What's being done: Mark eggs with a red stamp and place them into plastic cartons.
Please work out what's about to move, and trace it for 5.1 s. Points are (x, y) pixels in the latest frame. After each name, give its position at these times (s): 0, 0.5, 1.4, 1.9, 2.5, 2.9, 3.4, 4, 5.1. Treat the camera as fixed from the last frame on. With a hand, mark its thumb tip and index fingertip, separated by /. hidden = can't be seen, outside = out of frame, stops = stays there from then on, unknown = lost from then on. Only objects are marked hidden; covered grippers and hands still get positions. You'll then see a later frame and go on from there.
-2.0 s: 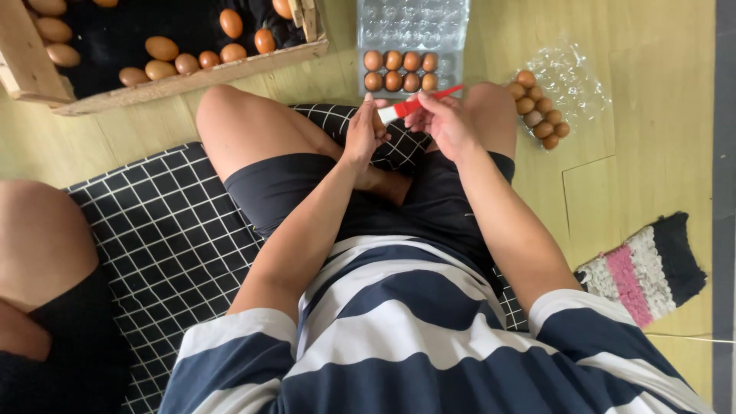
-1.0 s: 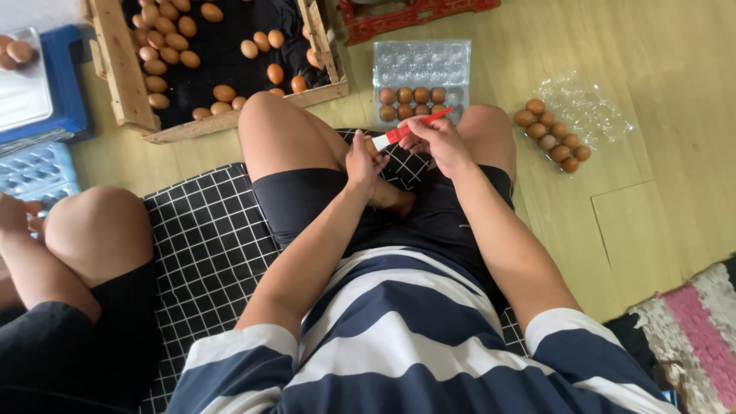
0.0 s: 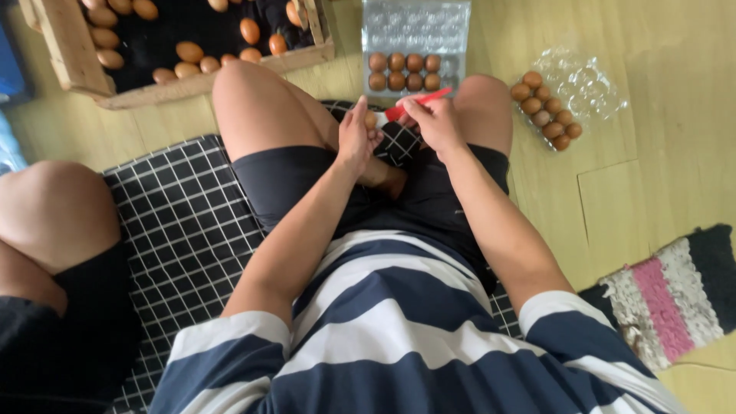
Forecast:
red brush with white bristles: (409, 107) (397, 85) (408, 95) (409, 104) (397, 99) (394, 96) (397, 92) stops
right hand: (403, 99)/(399, 100) (394, 80)/(387, 85) (402, 88)/(398, 88) (403, 98)/(402, 101) (393, 92)/(392, 97) (390, 89)/(386, 89) (395, 86)/(390, 83) (393, 84)/(388, 83) (397, 84)/(394, 85)

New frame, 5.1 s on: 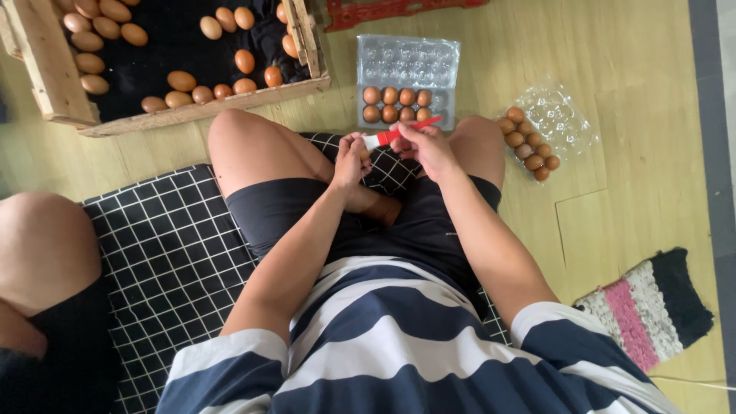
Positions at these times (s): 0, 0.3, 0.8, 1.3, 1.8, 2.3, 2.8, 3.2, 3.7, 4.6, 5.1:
left hand: (359, 136)/(360, 136) (368, 141)/(365, 137) (354, 129)/(371, 149) (363, 129)/(370, 137) (365, 128)/(375, 139) (368, 131)/(377, 139) (363, 133)/(377, 136) (364, 127)/(376, 141) (362, 127)/(370, 143) (364, 128)/(374, 147) (367, 130)/(376, 141)

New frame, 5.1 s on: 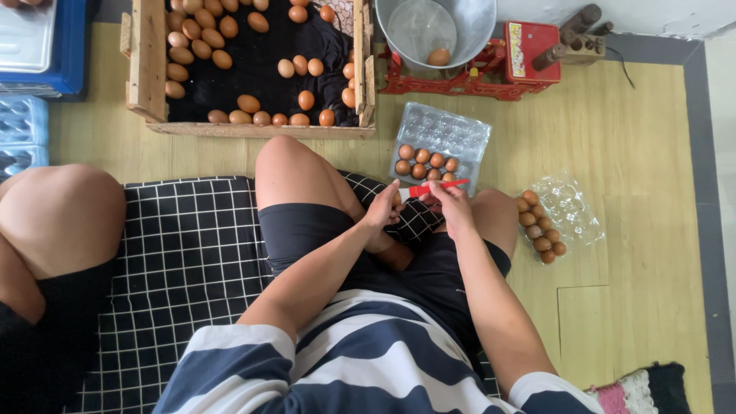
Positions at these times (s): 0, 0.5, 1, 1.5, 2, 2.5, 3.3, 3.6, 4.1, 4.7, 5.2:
red brush with white bristles: (431, 187) (431, 183) (435, 185) (436, 192) (422, 201) (418, 198) (418, 196) (421, 199) (432, 196) (425, 202) (420, 196)
left hand: (399, 181)/(403, 192) (397, 183)/(406, 198) (401, 188)/(405, 193) (407, 190)/(409, 199) (400, 188)/(402, 192) (384, 173)/(390, 189) (384, 178)/(388, 185) (389, 178)/(397, 187) (398, 182)/(403, 195) (392, 179)/(393, 191) (391, 183)/(397, 183)
right hand: (430, 181)/(427, 183) (431, 176)/(427, 180) (436, 177)/(431, 178) (439, 186)/(440, 181) (436, 203)/(443, 209) (420, 192)/(434, 206) (424, 191)/(458, 161) (419, 195)/(436, 203) (431, 190)/(445, 199) (424, 195)/(440, 204) (423, 191)/(437, 204)

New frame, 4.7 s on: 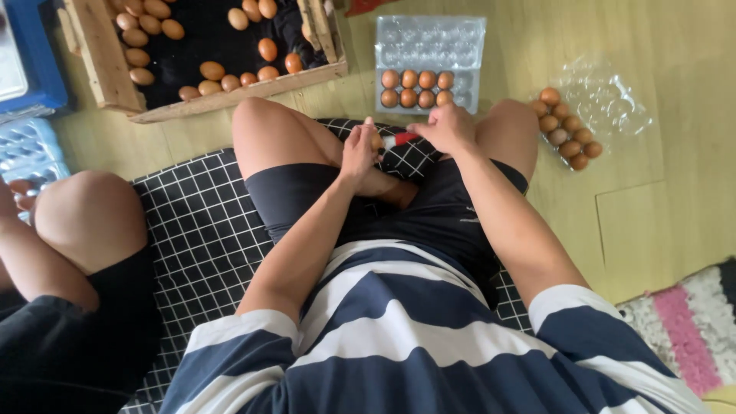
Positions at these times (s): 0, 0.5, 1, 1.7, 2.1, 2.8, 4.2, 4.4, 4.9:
red brush with white bristles: (412, 136) (407, 130) (409, 133) (408, 125) stops
brown egg: (375, 140) (378, 142) (384, 139) (380, 135) (374, 130) (377, 134) (380, 126) stops
left hand: (370, 119)/(377, 131) (373, 124)/(381, 122) (381, 123)/(384, 126) (376, 125)/(381, 124) (384, 126)/(379, 118) (376, 121)/(386, 126) (377, 125)/(382, 119) stops
right hand: (408, 128)/(429, 135) (407, 124)/(428, 134) (404, 126)/(422, 139) (401, 118)/(420, 129) (396, 120)/(415, 131) (397, 112)/(415, 125) (394, 121)/(414, 128) (399, 115)/(416, 123) (400, 119)/(417, 128)

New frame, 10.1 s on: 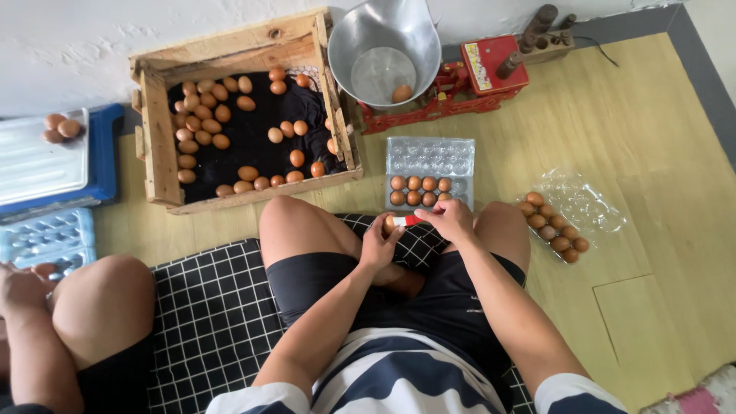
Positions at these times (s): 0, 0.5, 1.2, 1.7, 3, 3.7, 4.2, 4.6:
left hand: (403, 227)/(393, 213) (404, 227)/(395, 212) (402, 223)/(397, 216) (393, 217)/(391, 216) (385, 212)/(392, 221) (387, 214)/(391, 218) (394, 218)/(391, 216) (385, 210)/(392, 222)

